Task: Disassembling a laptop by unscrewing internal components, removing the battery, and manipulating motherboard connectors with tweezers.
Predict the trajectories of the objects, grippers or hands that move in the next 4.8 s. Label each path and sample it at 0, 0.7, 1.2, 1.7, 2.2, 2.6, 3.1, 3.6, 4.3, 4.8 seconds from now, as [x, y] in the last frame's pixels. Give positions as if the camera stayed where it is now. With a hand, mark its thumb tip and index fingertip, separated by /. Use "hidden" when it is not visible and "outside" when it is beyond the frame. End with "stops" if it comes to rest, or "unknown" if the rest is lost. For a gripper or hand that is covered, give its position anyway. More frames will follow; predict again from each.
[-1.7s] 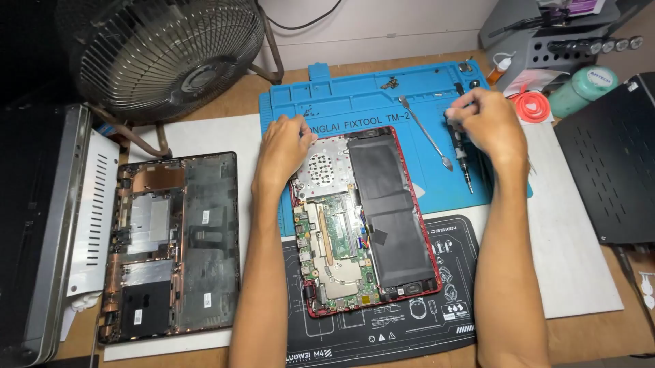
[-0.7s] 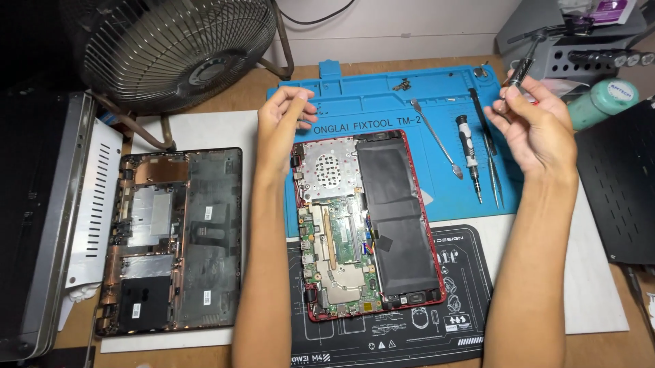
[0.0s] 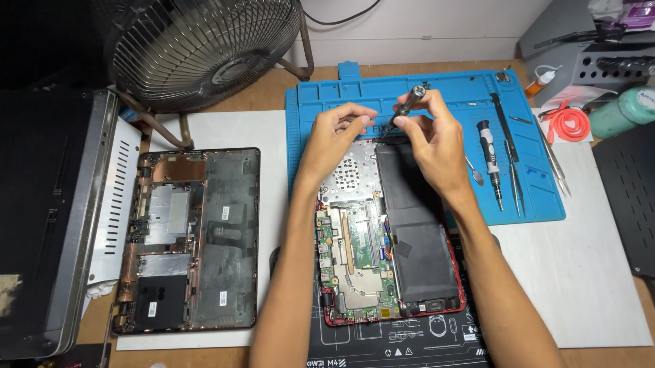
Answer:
black precision screwdriver with silver cap: [405, 107] [395, 119] [390, 116] [394, 117] [394, 118] [391, 120] [394, 119] [392, 120] [393, 119] [406, 112]
left hand: [368, 117]/[377, 111] [347, 108]/[358, 102] [367, 124]/[375, 120] [376, 146]/[381, 138] [380, 147]/[379, 138] [377, 149]/[380, 136] [306, 104]/[315, 97] [374, 147]/[378, 139] stops
right hand: [399, 117]/[402, 101] [383, 128]/[407, 99] [377, 129]/[397, 102] [380, 124]/[402, 95] [391, 124]/[408, 93] [385, 127]/[404, 100] [392, 125]/[406, 96] [386, 128]/[406, 101] [385, 131]/[403, 100] [401, 121]/[431, 90]

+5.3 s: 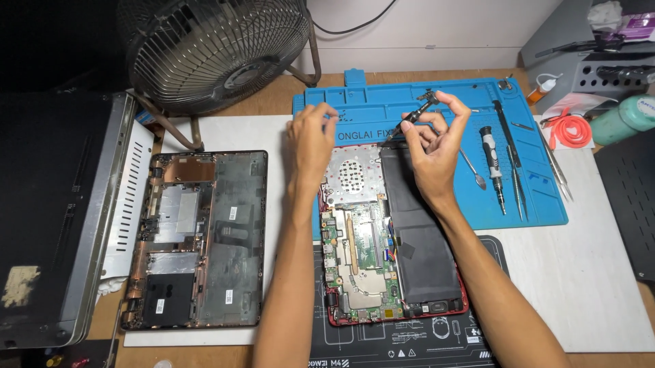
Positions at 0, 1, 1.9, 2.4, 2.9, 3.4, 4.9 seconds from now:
black precision screwdriver with silver cap: [413, 116] [413, 115] [345, 120] [335, 132] [334, 139] [327, 134] [332, 133]
left hand: [334, 120]/[338, 117] [323, 125]/[326, 121] [318, 141]/[325, 140] [316, 143]/[322, 143] [320, 148]/[334, 139] [318, 121]/[332, 120] [327, 160]/[332, 149]
right hand: [410, 121]/[443, 95] [411, 122]/[441, 96] [341, 132]/[358, 97] [330, 146]/[342, 118] [326, 153]/[343, 128] [328, 147]/[333, 119] [330, 146]/[339, 118]

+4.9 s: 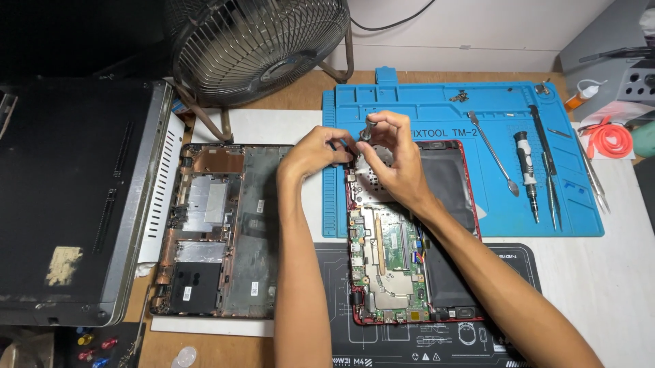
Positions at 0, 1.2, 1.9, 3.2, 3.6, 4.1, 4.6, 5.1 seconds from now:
black precision screwdriver with silver cap: [366, 132] [380, 123] [371, 130] [373, 129] [410, 113] [422, 109] [430, 108] [484, 139]
left hand: [354, 159]/[359, 148] [353, 156]/[360, 150] [348, 156]/[357, 151] [356, 162]/[360, 152] [354, 118]/[356, 116] [366, 112]/[371, 106] [366, 117]/[367, 122] [373, 131]/[366, 137]
right hand: [363, 145]/[375, 117] [375, 136]/[398, 102] [365, 141]/[384, 110] [369, 141]/[386, 109] [404, 118]/[438, 92] [415, 114]/[454, 88] [430, 114]/[456, 81] [472, 147]/[471, 149]

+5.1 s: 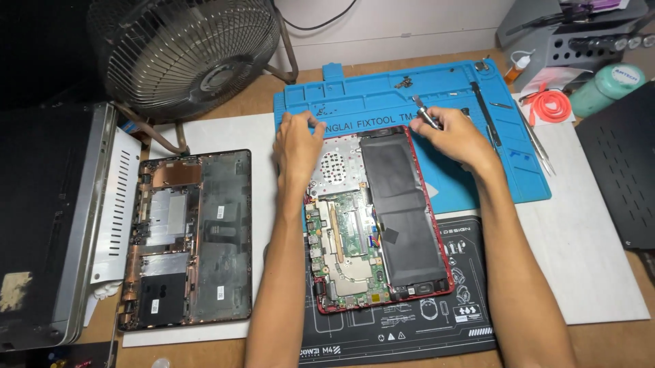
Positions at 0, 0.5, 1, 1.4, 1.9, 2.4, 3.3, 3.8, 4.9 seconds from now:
black precision screwdriver with silver cap: [429, 119] [425, 121] [416, 118] [416, 114] [467, 88] [534, 76] [492, 98] [461, 132] [402, 108]
opened red laptop with exposed motherboard and battery: [374, 219] [374, 217] [373, 213] [371, 212] [386, 180] [410, 105] [391, 135] [380, 193] [371, 202]
left hand: [323, 124]/[318, 131] [338, 127]/[322, 145] [333, 113]/[316, 139] [315, 111]/[314, 128] [317, 104]/[327, 145] [312, 110]/[330, 114] [293, 109]/[299, 103] [318, 130]/[312, 125] [332, 127]/[322, 119]
right hand: [419, 128]/[419, 130] [408, 122]/[412, 135] [396, 123]/[407, 130] [391, 121]/[400, 129] [435, 85]/[444, 96] [515, 64]/[516, 88] [476, 101]/[502, 125] [452, 143]/[461, 158] [408, 114]/[391, 112]

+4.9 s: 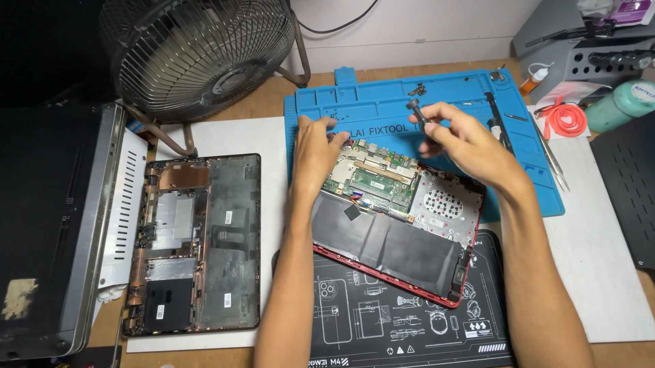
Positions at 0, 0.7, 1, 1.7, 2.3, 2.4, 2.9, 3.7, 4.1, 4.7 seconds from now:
black precision screwdriver with silver cap: [421, 120] [405, 132] [403, 133] [402, 139] [403, 139] [404, 136] [400, 140] [402, 132] [396, 134] [407, 126]
left hand: [346, 134]/[335, 124] [386, 156]/[393, 145] [386, 158]/[393, 146] [390, 163]/[397, 151] [400, 163]/[395, 155] [402, 161]/[389, 154] [401, 168]/[388, 158] [396, 160]/[395, 148] [392, 158]/[384, 150] [383, 171]/[384, 158]
right hand: [427, 126]/[409, 122] [396, 149]/[395, 135] [394, 149]/[391, 136] [392, 153]/[400, 143] [392, 157]/[393, 146] [393, 160]/[392, 141] [385, 162]/[385, 146] [394, 155]/[387, 136] [388, 158]/[385, 137] [404, 141]/[400, 122]

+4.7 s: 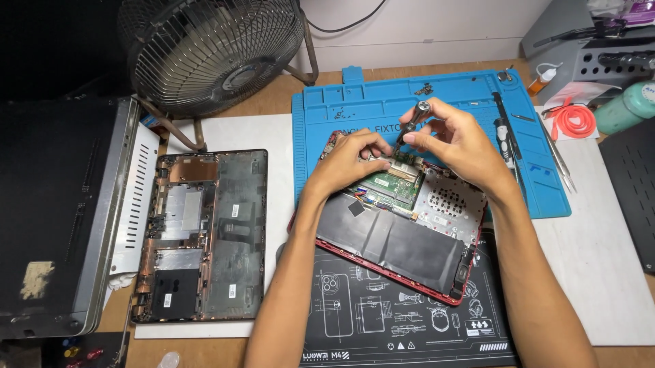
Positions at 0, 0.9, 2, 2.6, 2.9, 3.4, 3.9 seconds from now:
black precision screwdriver with silver cap: [410, 125] [534, 90] [524, 86] [387, 129] [375, 133] [372, 139] [373, 139]
left hand: [387, 169]/[388, 156] [487, 116]/[486, 116] [457, 104]/[469, 101] [367, 145]/[378, 142] [362, 152]/[369, 143] [359, 154]/[369, 147] [375, 167]/[367, 150]
right hand: [407, 139]/[404, 121] [521, 95]/[528, 78] [515, 92]/[522, 78] [379, 144]/[378, 128] [367, 148]/[368, 134] [362, 153]/[370, 141] [359, 151]/[363, 140]

